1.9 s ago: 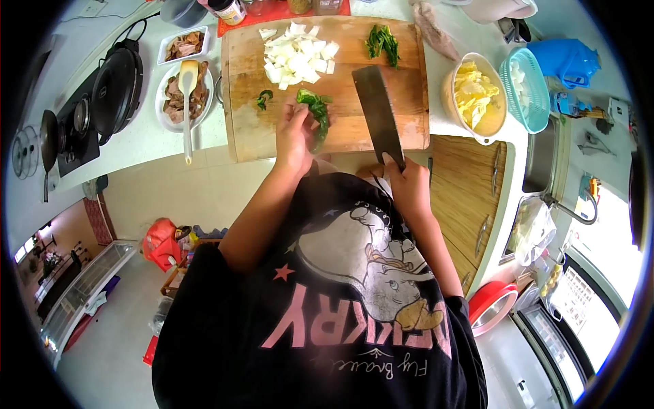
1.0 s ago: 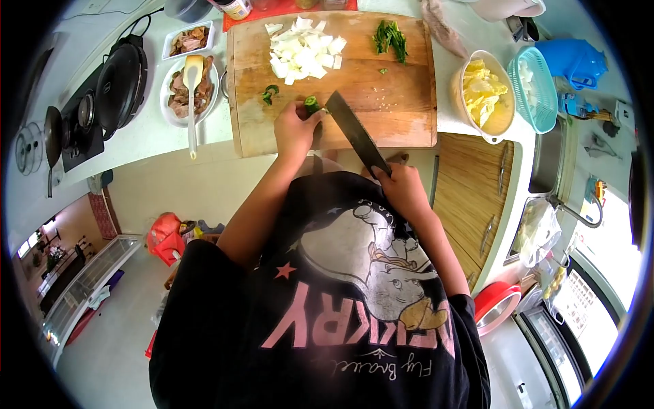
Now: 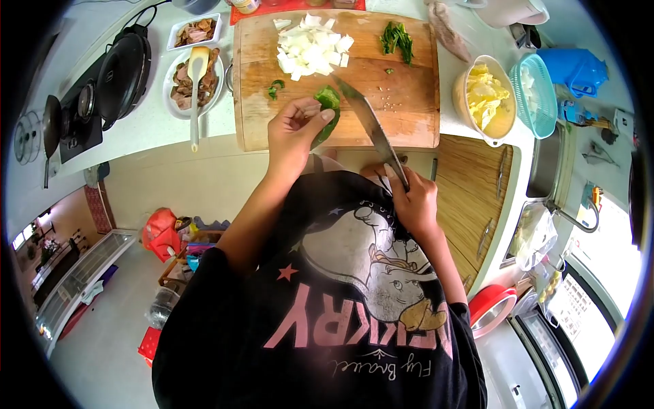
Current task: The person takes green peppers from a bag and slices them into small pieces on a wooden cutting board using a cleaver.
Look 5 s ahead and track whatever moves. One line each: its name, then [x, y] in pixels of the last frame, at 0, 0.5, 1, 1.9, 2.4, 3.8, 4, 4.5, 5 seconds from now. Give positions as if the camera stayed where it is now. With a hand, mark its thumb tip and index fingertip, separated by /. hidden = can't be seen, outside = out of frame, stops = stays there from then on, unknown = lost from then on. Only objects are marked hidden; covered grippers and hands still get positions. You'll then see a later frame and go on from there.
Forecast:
steel cleaver with wooden handle: [367, 117] [372, 121] [378, 121] [380, 118] [387, 110] [384, 117] [382, 110] [382, 106] [380, 104]
green pepper: [328, 111] [337, 110] [342, 114] [345, 102] [336, 97] [344, 94] [348, 99] stops
left hand: [328, 114]/[321, 102] [341, 123]/[330, 108] [346, 126]/[336, 110] [351, 107]/[347, 92] [331, 95]/[329, 83] [340, 101]/[341, 89] [343, 105]/[345, 93] [345, 102]/[347, 91] [348, 99]/[351, 89]
right hand: [392, 175]/[392, 165] [394, 180]/[395, 169] [395, 182]/[395, 174] [395, 170]/[400, 179] [397, 161]/[399, 172] [401, 168]/[404, 174] [399, 164]/[402, 171] [396, 157]/[398, 167] [394, 154]/[399, 162]

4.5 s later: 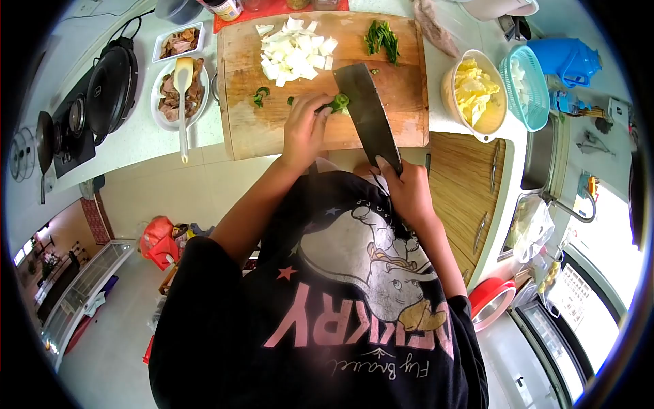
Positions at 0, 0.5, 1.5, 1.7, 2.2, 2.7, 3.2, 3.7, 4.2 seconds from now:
steel cleaver with wooden handle: [366, 110] [363, 108] [343, 125] [343, 129] [348, 123] [388, 112] [381, 112] [382, 119] [389, 119]
green pepper: [331, 104] [333, 101] [307, 113] [306, 113] [290, 106] [306, 100] [311, 105] [311, 109] [330, 117]
left hand: [327, 109]/[328, 98] [329, 105]/[332, 95] [300, 110]/[288, 106] [314, 121]/[294, 110] [290, 117]/[289, 101] [302, 109]/[306, 89] [301, 100]/[320, 94] [302, 105]/[322, 100] [324, 118]/[335, 111]
right hand: [382, 163]/[385, 172] [380, 159]/[386, 167] [371, 166]/[379, 174] [369, 169]/[377, 177] [371, 166]/[377, 173] [393, 167]/[396, 172] [388, 174]/[388, 175] [388, 181]/[392, 189] [392, 182]/[398, 200]

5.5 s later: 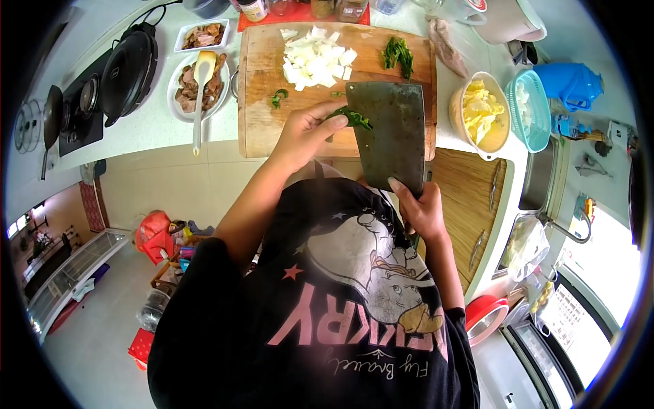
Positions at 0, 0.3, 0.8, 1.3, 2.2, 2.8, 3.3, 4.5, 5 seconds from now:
steel cleaver with wooden handle: [390, 131] [381, 135] [382, 151] [394, 121] [395, 122] [397, 124] [397, 123] [403, 124] [403, 124]
green pepper: [347, 117] [337, 110] [335, 104] [332, 105] [330, 100] [333, 99] [337, 103] [352, 117] [353, 117]
left hand: [343, 119]/[348, 104] [333, 112]/[339, 97] [324, 101]/[337, 89] [323, 95]/[335, 97] [333, 104]/[335, 103] [335, 104]/[336, 101] [341, 110]/[339, 105] [354, 121]/[352, 124] [354, 122]/[355, 124]
right hand: [394, 183]/[403, 207] [393, 184]/[397, 191] [397, 180]/[399, 173] [400, 174]/[402, 184] [399, 177]/[403, 196] [399, 179]/[404, 194] [399, 179]/[405, 196] [402, 175]/[406, 197] [404, 175]/[414, 197]

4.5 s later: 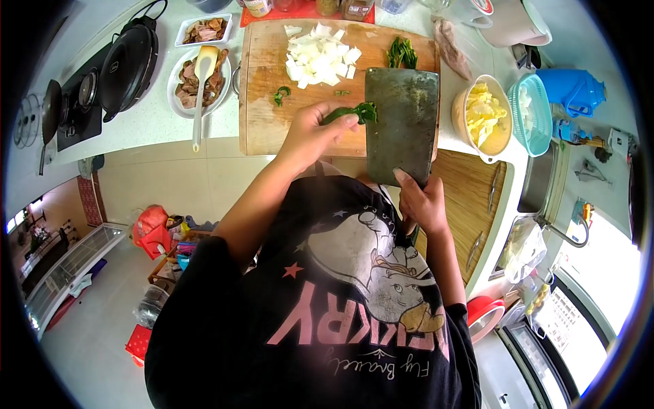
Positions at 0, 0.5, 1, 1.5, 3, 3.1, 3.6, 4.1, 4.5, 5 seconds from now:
steel cleaver with wooden handle: [402, 122] [402, 121] [424, 126] [407, 145] [408, 149] [410, 149] [411, 143] [406, 138] [421, 136] [428, 140]
green pepper: [350, 113] [352, 113] [340, 109] [339, 114] [347, 116] [348, 117] [354, 107] [367, 100] [376, 105] [385, 126]
left hand: [352, 117]/[351, 120] [353, 117]/[354, 120] [334, 106]/[344, 115] [330, 109]/[339, 116] [344, 118]/[340, 129] [345, 116]/[341, 128] [346, 105]/[348, 120] [358, 96]/[368, 105] [372, 111]/[374, 112] [378, 132]/[380, 121]
right hand: [399, 172]/[404, 194] [402, 171]/[412, 194] [424, 182]/[431, 202] [420, 194]/[429, 205] [416, 195]/[431, 218] [417, 194]/[432, 217] [419, 188]/[435, 213] [435, 177]/[433, 168] [439, 175]/[441, 177] [443, 176]/[446, 186]

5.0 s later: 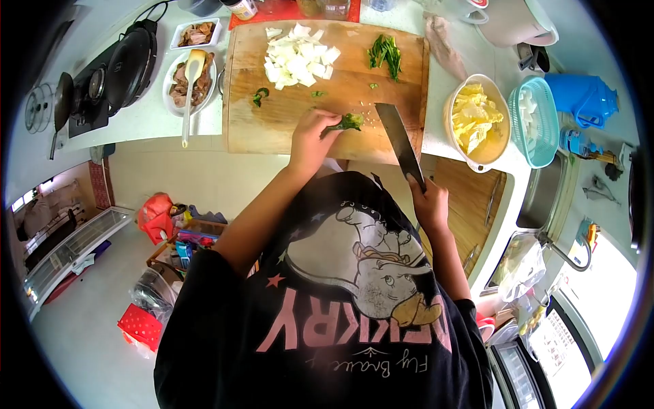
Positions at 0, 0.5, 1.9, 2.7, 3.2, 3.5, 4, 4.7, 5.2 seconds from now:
steel cleaver with wooden handle: [398, 138] [384, 149] [378, 151] [382, 154] [364, 140] [361, 138] [358, 140] [355, 145] [355, 119]
green pepper: [345, 123] [347, 134] [340, 132] [336, 134] stops
left hand: [339, 128]/[339, 118] [340, 141]/[342, 135] [326, 153]/[335, 137] [325, 153]/[331, 142] stops
right hand: [411, 177]/[418, 188] [408, 187]/[416, 196] [401, 187]/[410, 196] [413, 182]/[421, 184] [402, 157]/[420, 163] [397, 155]/[415, 161] [394, 161]/[407, 167] [381, 163]/[386, 165] [396, 116]/[407, 111]

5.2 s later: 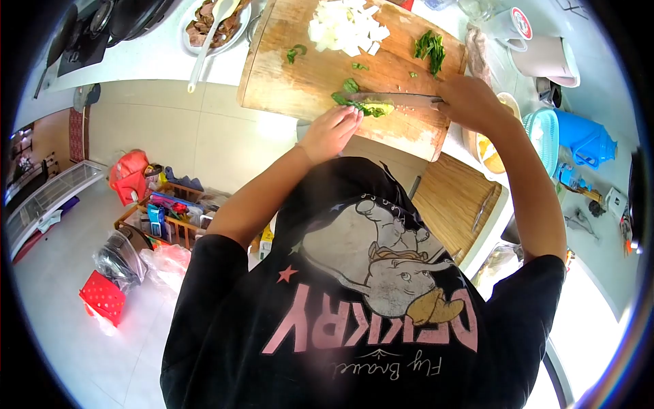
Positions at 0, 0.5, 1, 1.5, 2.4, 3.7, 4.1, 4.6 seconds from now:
steel cleaver with wooden handle: [390, 99] [402, 115] [430, 108] [419, 98] stops
green pepper: [363, 106] [361, 105] [373, 107] [368, 106] [365, 106] [371, 105] [372, 102] [355, 94]
pale pepper seed core: [381, 108] [376, 104] [383, 109] [383, 108] [379, 111] [438, 124] [503, 236] hidden
left hand: [351, 127]/[362, 115] [354, 126]/[363, 114] [362, 114]/[367, 108] [361, 112]/[360, 99] [360, 113]/[359, 97] [362, 110]/[365, 94] [357, 105]/[359, 98] [348, 97]/[341, 93]
right hand: [440, 107]/[450, 105] [446, 141]/[457, 146] [445, 150]/[453, 144] [426, 138]/[448, 118] [388, 122]/[392, 110] [447, 144]/[439, 140] [498, 253]/[497, 247] [503, 299]/[499, 300]

